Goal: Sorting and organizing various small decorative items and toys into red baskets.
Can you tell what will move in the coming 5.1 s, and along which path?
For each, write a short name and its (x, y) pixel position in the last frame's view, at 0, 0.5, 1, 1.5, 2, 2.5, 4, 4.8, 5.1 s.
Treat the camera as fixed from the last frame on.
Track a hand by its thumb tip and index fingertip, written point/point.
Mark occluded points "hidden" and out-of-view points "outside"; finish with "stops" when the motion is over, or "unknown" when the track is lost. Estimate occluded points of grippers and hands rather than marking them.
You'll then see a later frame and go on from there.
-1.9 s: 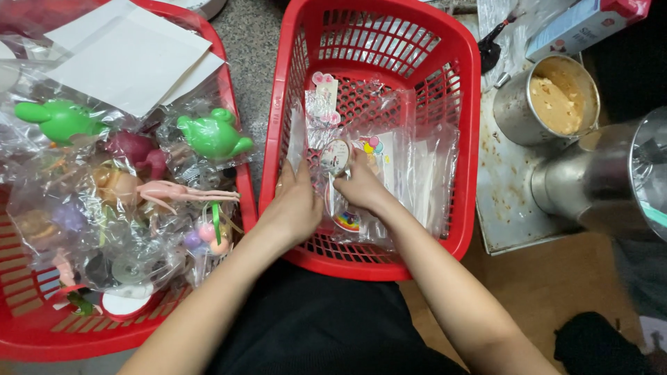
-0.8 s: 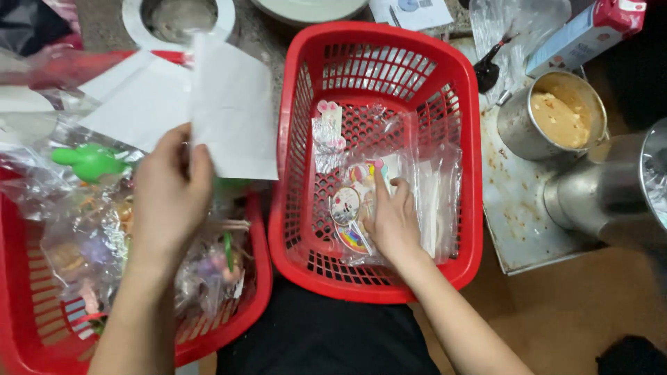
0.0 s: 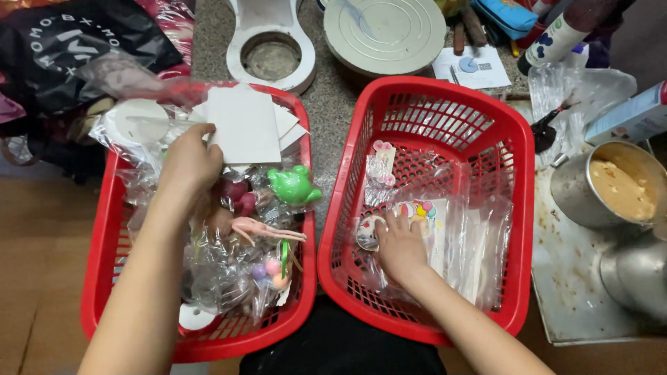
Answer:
white card in clear sleeve: (243, 125) (220, 133) stops
small red ribbon spool: (197, 315) (197, 315) (197, 315) (197, 315) (197, 315) (187, 307) (420, 140) stops
pink flower topper packet: (382, 165) (382, 165) (382, 165) (382, 165) (382, 165) (382, 165) (382, 165) (379, 164) (374, 136)
left hand: (217, 147)/(211, 124) (191, 152)/(175, 126) (216, 261)/(209, 224) (123, 275)/(119, 254) (106, 283)/(86, 263) (192, 321)/(139, 288) (196, 286)/(203, 261) (225, 277)/(229, 254) (122, 310)/(120, 287)
right hand: (383, 254)/(388, 225) (340, 200)/(341, 183) (270, 231)/(269, 178) (247, 266)/(237, 201) (270, 239)/(264, 205) (195, 341)/(169, 332) (405, 166)/(423, 122) (377, 180)/(388, 136) (385, 126)/(393, 116)

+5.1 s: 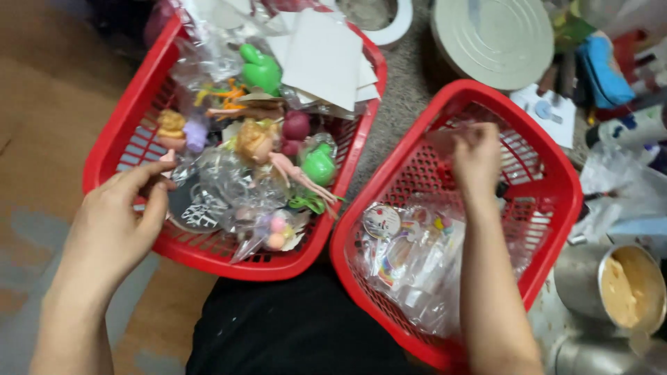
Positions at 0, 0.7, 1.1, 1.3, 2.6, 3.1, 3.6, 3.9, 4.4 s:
pink flower topper packet: (448, 141) (365, 139) (370, 236) (366, 233) hidden (405, 252) stops
large black lettered ribbon spool: (196, 205) (191, 192) (188, 190) (192, 187) (73, 142) (235, 13) (346, 13) outside outside
left hand: (164, 189)/(167, 166) (192, 196)/(152, 190) (197, 196)/(151, 174) (206, 196)/(167, 166) (65, 147)/(33, 128) (201, 42)/outside outside outside (419, 34)/(386, 3)
right hand: (459, 136)/(472, 131) (396, 124)/(421, 102) (384, 216)/(402, 194) (371, 210)/(371, 205) (301, 169)/(304, 125) (304, 56)/outside (436, 18)/outside (467, 22)/outside (471, 41)/(466, 9)

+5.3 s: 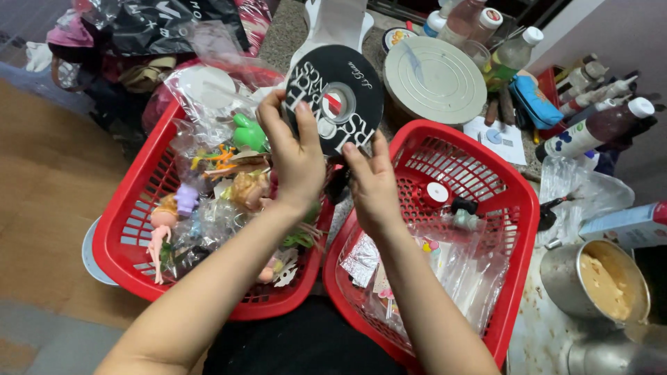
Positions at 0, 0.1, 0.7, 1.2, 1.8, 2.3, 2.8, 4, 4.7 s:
pink flower topper packet: (384, 283) (384, 283) (384, 283) (384, 283) (384, 283) (384, 283) hidden (413, 284) (399, 277)
large black lettered ribbon spool: (333, 102) (356, 126) (365, 170) (418, 176) (430, 200) (445, 218) stops
bagged round gold-rimmed toppers: (205, 89) (205, 89) (205, 89) (205, 89) (208, 90) (244, 55) (412, 213) (518, 283) (532, 300)
rainbow topper packet: hidden hidden hidden hidden hidden hidden hidden (426, 308) (395, 291)
left hand: (303, 107)/(288, 94) (337, 147)/(317, 131) (353, 168)/(341, 150) (341, 218)/(347, 204) (185, 89)/(167, 94) (229, 61)/(213, 56) (388, 258)/(402, 234) (427, 307)/(414, 285) (404, 290)/(395, 281)
right hand: (350, 145)/(358, 119) (372, 143)/(377, 126) (393, 178)/(389, 166) (442, 181)/(443, 178) (431, 187)/(447, 174) (394, 196)/(390, 187) (418, 220)/(405, 205) (515, 287)/(518, 282) (527, 302)/(585, 298)

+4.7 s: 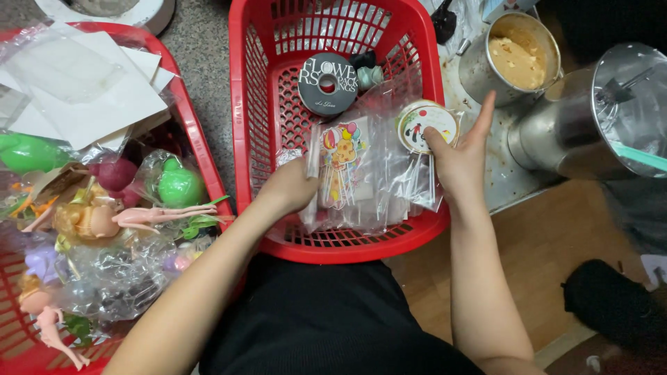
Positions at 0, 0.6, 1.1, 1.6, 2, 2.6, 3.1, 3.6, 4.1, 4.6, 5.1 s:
white card in clear sleeve: (89, 92) (89, 92) (89, 92) (89, 92) (89, 92) (89, 92) (89, 92) (89, 92) (89, 92) (89, 92) (80, 137)
pink flower topper packet: (313, 172) (306, 183) (291, 180) (291, 180) (296, 158) (290, 179) (291, 174) (295, 188) stops
bagged round gold-rimmed toppers: (427, 127) (351, 167) (425, 124) (422, 116) (377, 152) (390, 113) (340, 153) (332, 147) (302, 174) (274, 198) (274, 198)
rainbow topper packet: (315, 187) (330, 183) (383, 129) (389, 118) (351, 165) (328, 173) (325, 190) hidden hidden hidden hidden
left hand: (321, 182)/(312, 177) (310, 178)/(309, 178) (351, 191)/(345, 178) (376, 200)/(329, 167) (302, 177)/(287, 147) (355, 194)/(343, 161) (299, 230)/(296, 216) (342, 219)/(346, 196) (169, 185)/(169, 150) (32, 253)/(1, 228) (14, 224)/(20, 205)
right hand: (426, 130)/(477, 91) (340, 159)/(346, 161) (438, 123)/(434, 126) (438, 110)/(437, 112) (384, 146)/(386, 142) (400, 120)/(400, 108) (344, 156)/(344, 134) (332, 179)/(319, 152) (293, 178)/(300, 172) (126, 165)/(84, 135) (113, 195)/(52, 188)

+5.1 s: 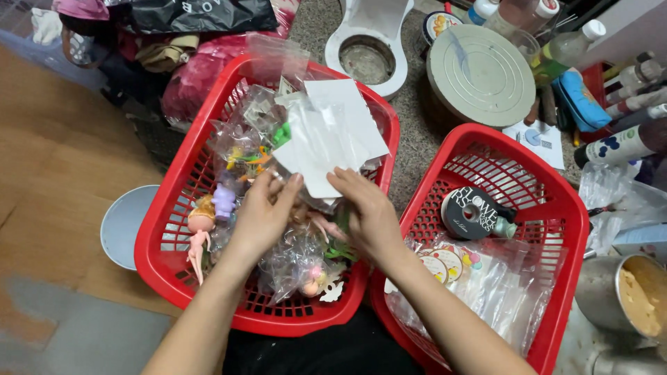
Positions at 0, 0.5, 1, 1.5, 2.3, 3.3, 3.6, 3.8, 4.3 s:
white card in clear sleeve: (321, 146) (283, 172) (248, 173) (208, 166) (142, 241) hidden hidden hidden hidden
white card packet: (352, 112) (342, 119) (381, 107) (194, 156) (151, 243) hidden hidden hidden hidden
loose miniature dollar bills: hidden hidden (346, 146) (346, 146) (346, 146) (321, 126) (329, 129) (334, 130) (338, 125)
left hand: (296, 179)/(294, 168) (277, 186)/(275, 173) (238, 194)/(236, 172) (205, 193)/(202, 173) (134, 242)/(126, 243) (311, 194)/(322, 183) (315, 201)/(326, 188) (318, 201)/(329, 188) (321, 210)/(328, 196)
right hand: (350, 201)/(332, 175) (375, 172)/(366, 126) (415, 140)/(410, 129) (274, 240)/(239, 220) (390, 190)/(382, 191) (350, 150)/(337, 122) (350, 147)/(340, 112) (361, 141)/(340, 113) (351, 144)/(336, 116)

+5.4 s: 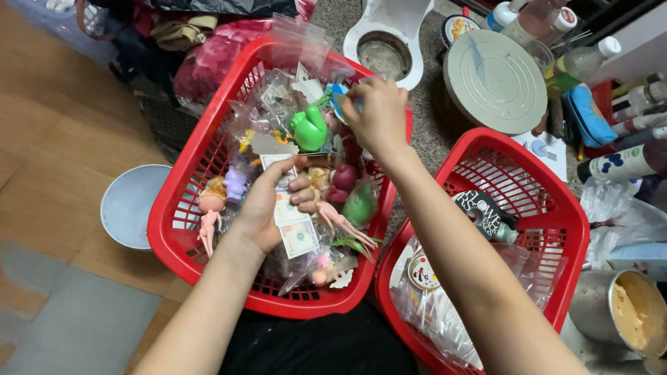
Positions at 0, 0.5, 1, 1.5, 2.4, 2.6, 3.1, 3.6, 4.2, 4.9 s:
loose miniature dollar bills: (292, 214) (293, 206) (292, 210) (298, 220) (291, 226) (295, 231) (304, 221) (303, 222) (276, 215) (272, 213)
white-backed packs of miniature money: hidden hidden (376, 146) (376, 136) (377, 157) (373, 174) (461, 201) (413, 257) (415, 269) (415, 269)
single miniature banknote: hidden hidden hidden hidden hidden hidden hidden hidden (368, 148) (332, 122)
left hand: (291, 160)/(302, 161) (293, 171)/(273, 146) (287, 169)/(302, 172) (294, 174)/(301, 171) (305, 170)/(317, 162) (307, 173)/(315, 157) (316, 167)/(310, 150) (319, 173)/(312, 151) (271, 165)/(268, 160) (261, 165)/(266, 162)
right hand: (344, 107)/(349, 102) (351, 174)/(348, 164) (376, 154)/(377, 141) (393, 133)/(400, 119) (414, 137)/(398, 137) (418, 145)/(394, 148) (474, 183)/(472, 181) (439, 260)/(437, 272) (378, 154)/(371, 146) (351, 123)/(352, 121)

